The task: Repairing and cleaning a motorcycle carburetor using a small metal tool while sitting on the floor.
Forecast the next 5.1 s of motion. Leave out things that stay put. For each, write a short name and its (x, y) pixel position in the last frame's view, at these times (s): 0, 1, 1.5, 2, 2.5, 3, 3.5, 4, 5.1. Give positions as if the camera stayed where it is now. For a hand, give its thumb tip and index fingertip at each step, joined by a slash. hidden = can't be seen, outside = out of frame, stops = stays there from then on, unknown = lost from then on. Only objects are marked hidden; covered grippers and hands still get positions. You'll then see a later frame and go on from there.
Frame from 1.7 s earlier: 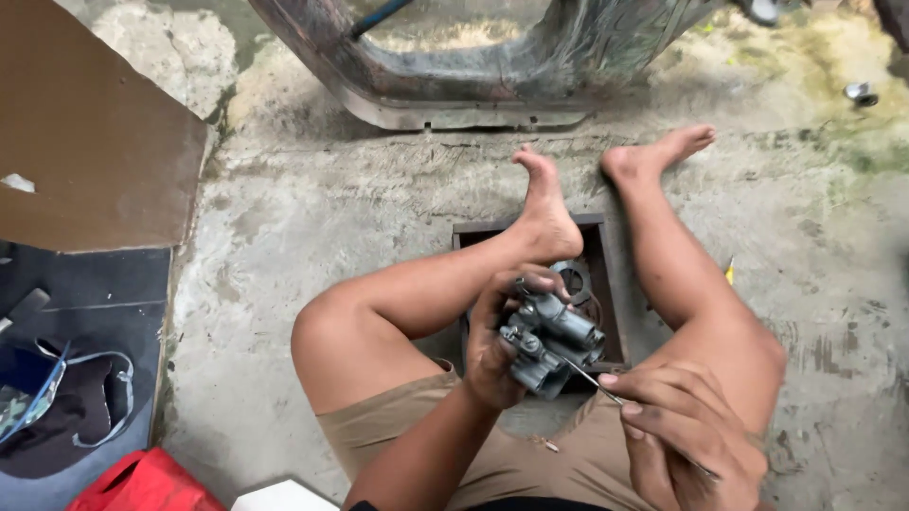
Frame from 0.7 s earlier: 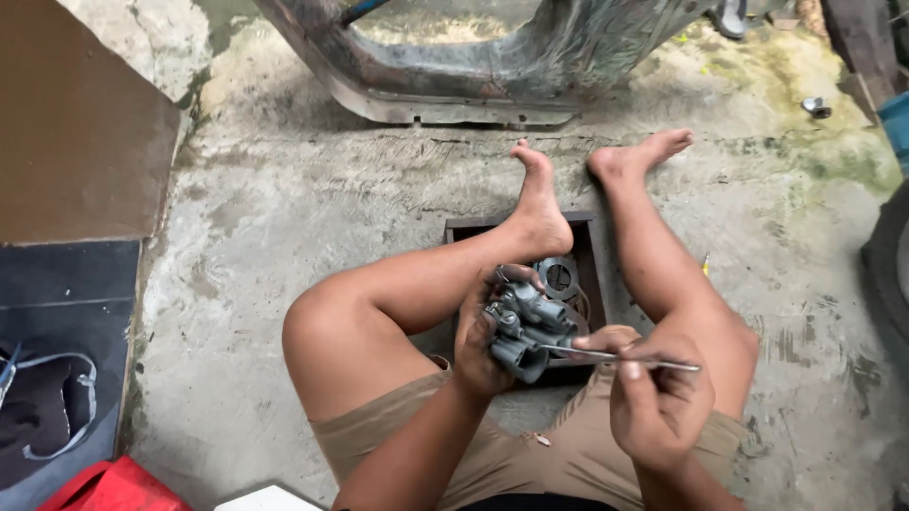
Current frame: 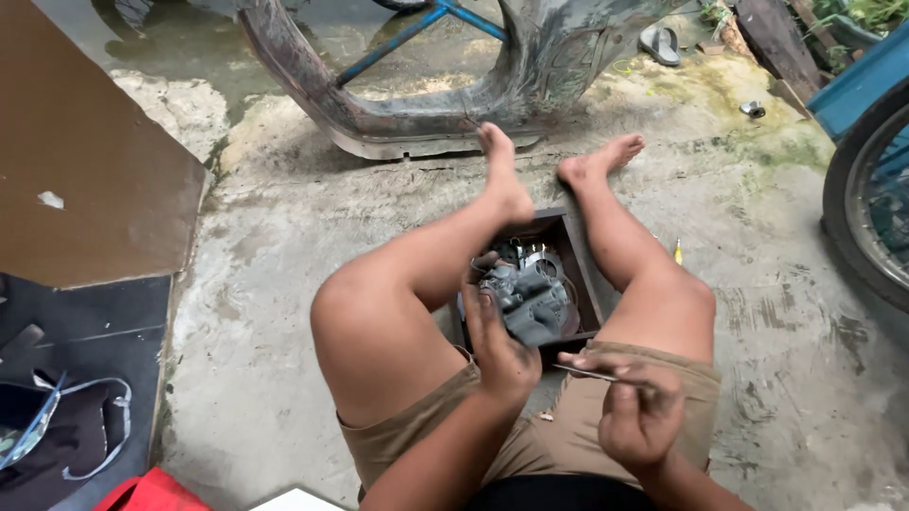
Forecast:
gray metal carburetor: (525, 301) (407, 327) (466, 346) (459, 247) (480, 271) (457, 282) (451, 282) (443, 277) (428, 274)
thin metal needle tool: (608, 378) (602, 423) (596, 343) (586, 262) (528, 295) (502, 306) (498, 310) (512, 318) (524, 280)
left hand: (489, 300)/(491, 262) (354, 339)/(355, 279) (447, 364)/(453, 292) (408, 231)/(444, 193) (448, 258)/(482, 227) (418, 276)/(457, 236) (419, 278)/(447, 239) (386, 256)/(421, 211) (363, 262)/(404, 237)
right hand: (621, 383)/(625, 373) (596, 434)/(588, 423) (604, 354)/(604, 342) (598, 271)/(604, 257) (524, 306)/(520, 298) (508, 314)/(502, 308) (506, 320)/(500, 314) (513, 334)/(521, 316) (525, 288)/(518, 280)

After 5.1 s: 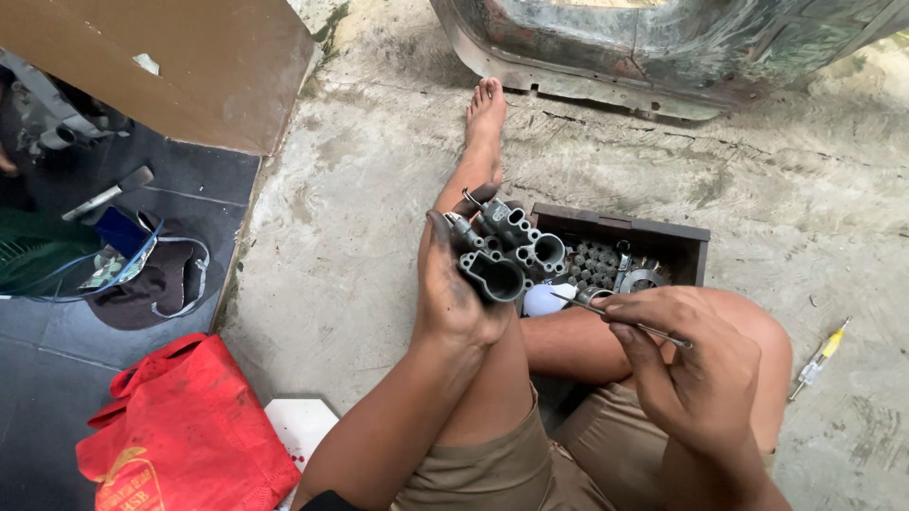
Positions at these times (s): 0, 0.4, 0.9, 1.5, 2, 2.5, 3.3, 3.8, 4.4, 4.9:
gray metal carburetor: (504, 251) (506, 262) (511, 263) (527, 375) (543, 411) (554, 430) (548, 440) (550, 436) (560, 427) (559, 430)
thin metal needle tool: (622, 319) (645, 343) (614, 352) (728, 488) outside outside (678, 503) (688, 496) (673, 484) (674, 469)
left hand: (431, 211)/(493, 192) (442, 226)/(496, 194) (464, 230)/(502, 192) (458, 361)/(492, 301) (495, 389)/(511, 303) (527, 424)/(534, 316) (520, 429)/(555, 347) (530, 430)/(557, 346) (532, 422)/(554, 346) (543, 439)/(561, 354)
right hand: (619, 328)/(614, 318) (657, 354)/(679, 353) (641, 373)/(646, 375) outside/(770, 508) outside outside (688, 505)/(684, 500) (708, 506)/(706, 504) (659, 477)/(659, 473) (648, 463)/(662, 463)

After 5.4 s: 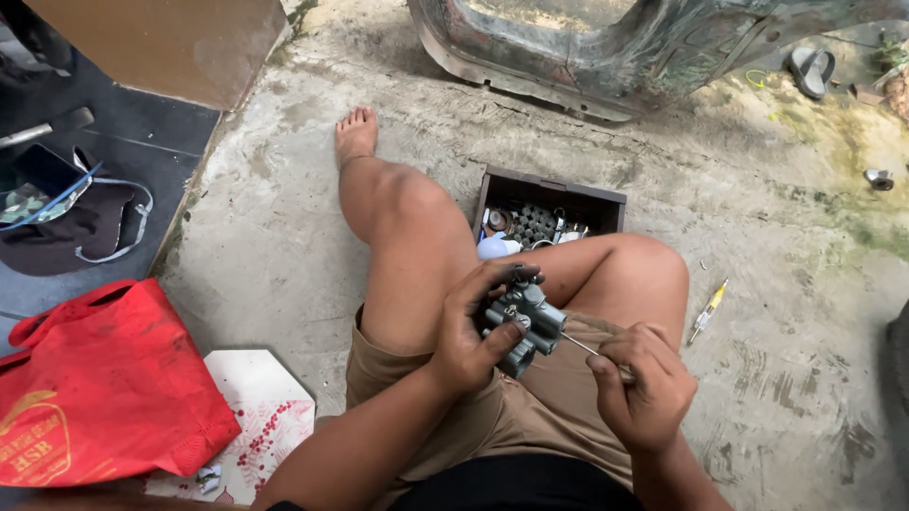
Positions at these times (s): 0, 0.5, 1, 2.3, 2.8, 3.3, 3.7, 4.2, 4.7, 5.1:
thin metal needle tool: (601, 358) (595, 356) (593, 347) (615, 354) (633, 354) (623, 348) (618, 348) (620, 359) (623, 381) (609, 355)
left hand: (518, 329)/(531, 271) (515, 327)/(524, 269) (523, 328)/(529, 270) (517, 313)/(529, 262) (503, 299)/(524, 254) (517, 314)/(529, 258) (509, 306)/(521, 253) (493, 293)/(522, 254) (474, 282)/(521, 252) (494, 301)/(516, 252)
right hand: (594, 352)/(599, 362) (594, 350)/(595, 362) (590, 342)/(596, 354) (609, 360)/(620, 352) (638, 361)/(650, 355) (627, 354)/(635, 352) (620, 358)/(627, 358) (627, 365)/(619, 357) (628, 375)/(623, 373) (605, 354)/(597, 339)

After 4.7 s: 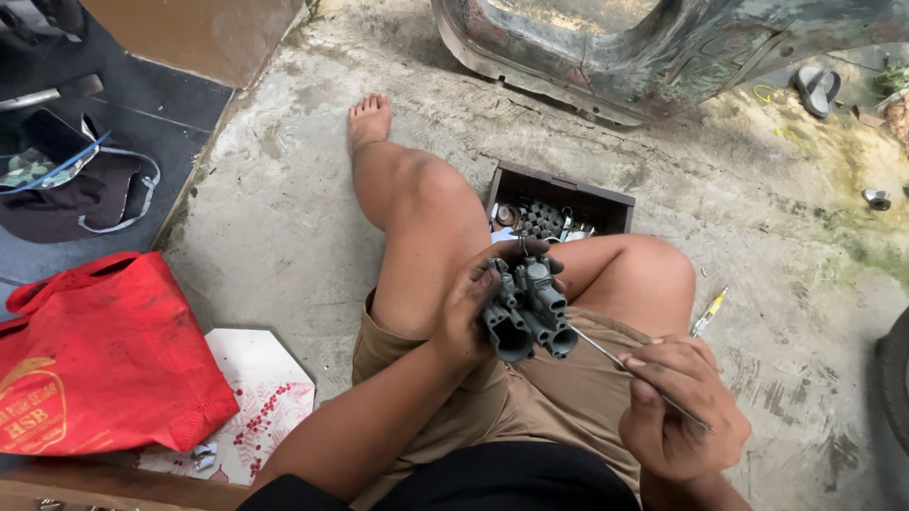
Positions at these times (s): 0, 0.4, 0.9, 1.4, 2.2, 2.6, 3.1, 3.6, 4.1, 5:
thin metal needle tool: (636, 375) (623, 349) (616, 349) (599, 357) (608, 328) (601, 317) (628, 298) (623, 290) (656, 354) (607, 326)
left hand: (493, 271)/(538, 245) (513, 290)/(535, 244) (528, 298)/(540, 246) (513, 283)/(529, 246) (519, 291)/(532, 248) (501, 279)/(522, 240) (514, 286)/(524, 242) (531, 299)/(534, 249) (496, 281)/(535, 252) (514, 280)/(531, 238)
right hand: (641, 368)/(637, 367) (618, 348)/(611, 332) (616, 342)/(611, 337) (597, 351)/(586, 339) (604, 326)/(600, 322) (627, 320)/(602, 314) (645, 292)/(617, 296) (650, 282)/(629, 288) (677, 360)/(661, 349) (617, 317)/(589, 317)

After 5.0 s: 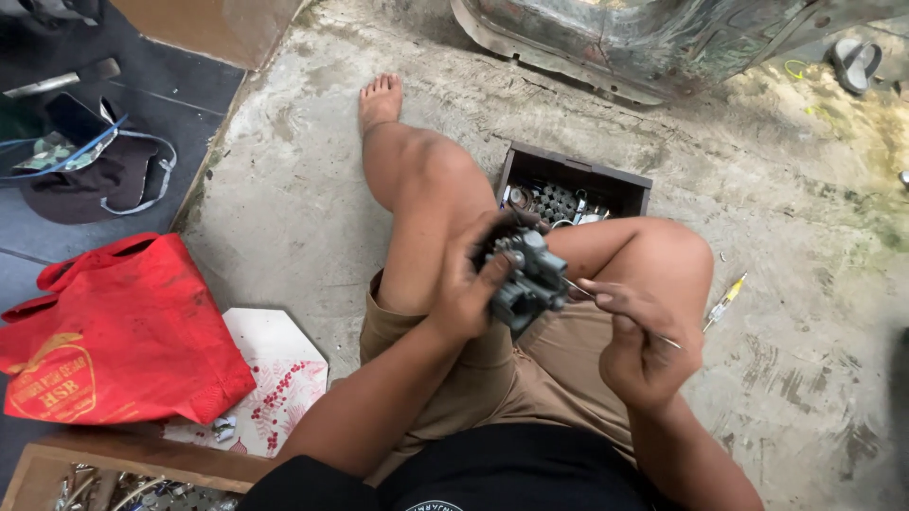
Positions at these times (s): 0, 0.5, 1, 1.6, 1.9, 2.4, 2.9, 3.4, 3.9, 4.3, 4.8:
thin metal needle tool: (621, 312) (641, 278) (638, 291) (657, 321) (638, 315) (607, 321) (639, 302) (619, 313) (630, 301) (616, 299) (620, 302)
left hand: (522, 265)/(542, 220) (538, 270)/(545, 223) (507, 251)/(536, 220) (512, 255)/(535, 222) (518, 261)/(535, 221) (518, 263)/(535, 222) (526, 271)/(537, 228) (526, 274)/(536, 228) (524, 271)/(529, 226) (541, 288)/(534, 234) (556, 302)/(546, 244)
right hand: (631, 303)/(602, 302) (648, 278)/(615, 281) (650, 274)/(667, 240) (657, 327)/(630, 314) (615, 309)/(603, 291) (603, 322)/(608, 322) (616, 294)/(614, 295) (608, 320)/(612, 310) (625, 316)/(636, 304) (631, 295)/(633, 302) (623, 302)/(634, 314)

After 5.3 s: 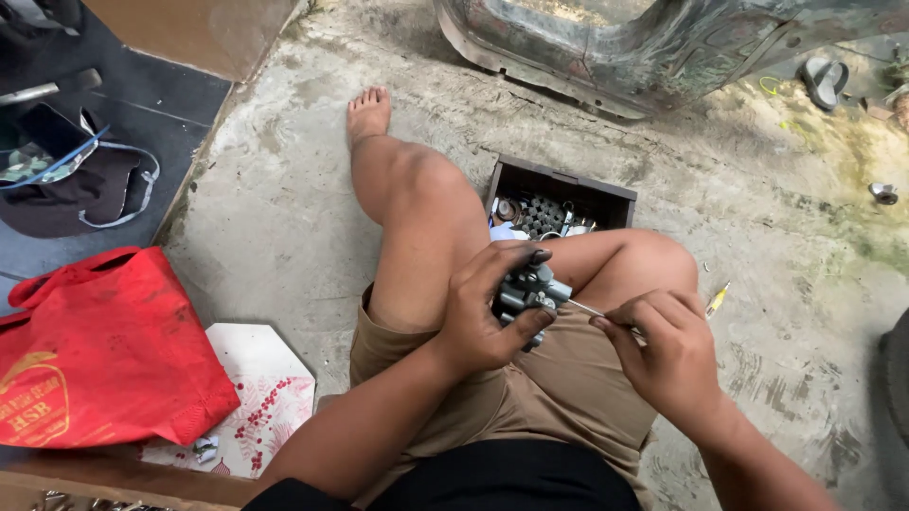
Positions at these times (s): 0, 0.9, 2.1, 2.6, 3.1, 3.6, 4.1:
gray metal carburetor: (530, 298) (534, 320) (501, 289) (490, 262) (464, 260) (460, 268) (460, 272)
thin metal needle tool: (608, 318) (579, 318) (544, 303) (533, 280) (503, 279) (495, 278) (490, 280)
left hand: (560, 317)/(549, 257) (564, 339)/(549, 278) (523, 298)/(517, 256) (509, 265)/(501, 238) (483, 256)/(474, 231) (471, 263)/(463, 237) (471, 266)/(463, 244)
right hand: (603, 314)/(613, 322) (583, 326)/(578, 316) (542, 308)/(540, 301) (534, 287)/(536, 281) (512, 286)/(510, 285) (510, 293)/(504, 281) (500, 299)/(497, 285)

